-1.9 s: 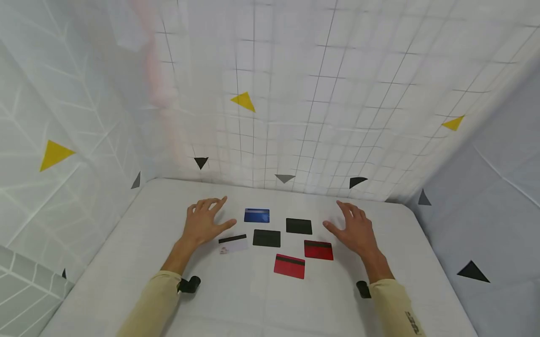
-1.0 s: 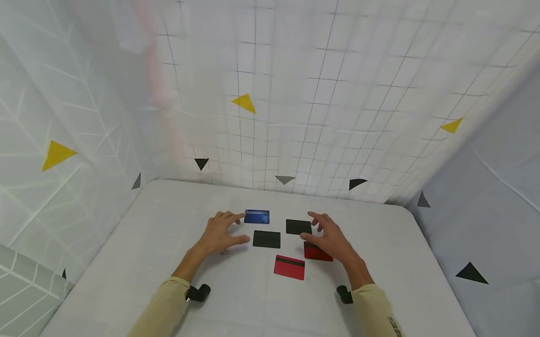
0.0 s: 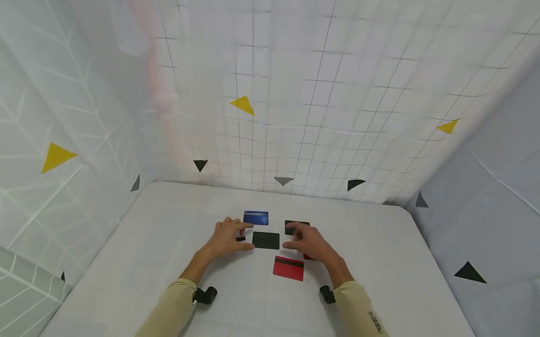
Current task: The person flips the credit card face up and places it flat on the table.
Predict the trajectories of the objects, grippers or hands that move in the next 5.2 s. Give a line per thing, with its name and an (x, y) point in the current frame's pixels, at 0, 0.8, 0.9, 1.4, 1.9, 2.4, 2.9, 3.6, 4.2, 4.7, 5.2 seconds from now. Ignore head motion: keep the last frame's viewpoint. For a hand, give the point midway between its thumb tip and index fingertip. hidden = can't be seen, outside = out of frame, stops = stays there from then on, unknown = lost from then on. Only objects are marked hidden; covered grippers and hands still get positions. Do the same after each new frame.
left hand: (259, 237) (260, 240) (260, 241) (260, 241) (260, 241) (261, 240) (262, 240) (265, 244) (268, 245) (271, 245) (273, 246)

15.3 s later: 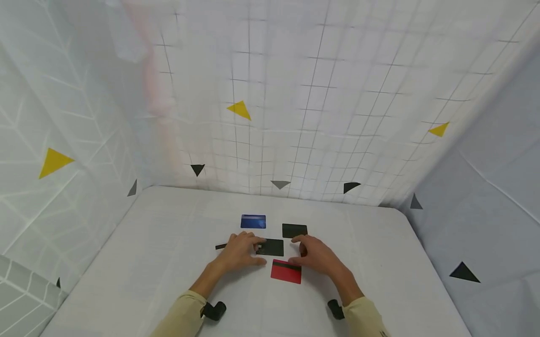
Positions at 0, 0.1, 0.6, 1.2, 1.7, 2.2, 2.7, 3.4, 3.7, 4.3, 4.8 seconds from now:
red and pink-white credit card: (286, 271) (286, 271) (286, 271) (287, 271) (287, 270) (287, 270) (287, 268) (285, 260) (285, 257) stops
left hand: (272, 253) (274, 255) (282, 263) (284, 268) (284, 268) (283, 269) (284, 267) (280, 262) (280, 262) (282, 260) (284, 263)
right hand: (295, 252) (296, 254) (298, 266) (301, 273) (303, 273) (302, 272) (301, 273) (300, 263) (299, 259) (295, 253) (291, 252)

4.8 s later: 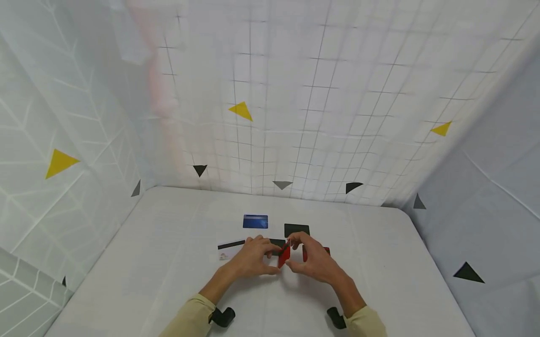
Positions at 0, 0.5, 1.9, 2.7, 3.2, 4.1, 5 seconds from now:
red and pink-white credit card: (284, 256) (284, 256) (290, 257) (289, 259) (287, 260) (286, 266) (284, 268)
right hand: (293, 252) (289, 253) (287, 258) (288, 261) (294, 262) (299, 269) (300, 273)

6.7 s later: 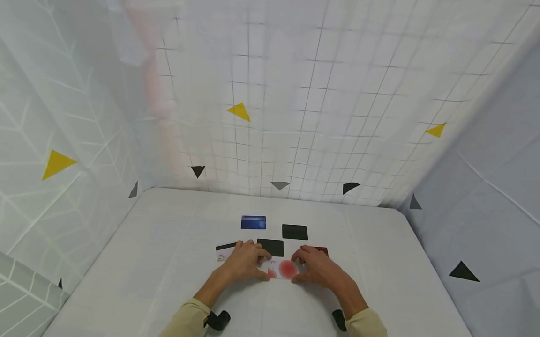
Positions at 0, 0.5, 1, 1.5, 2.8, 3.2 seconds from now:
left hand: (276, 269) (277, 265) (267, 257) (252, 253) (224, 255) (224, 256)
right hand: (298, 272) (294, 270) (285, 265) (273, 261) (249, 250) (247, 249)

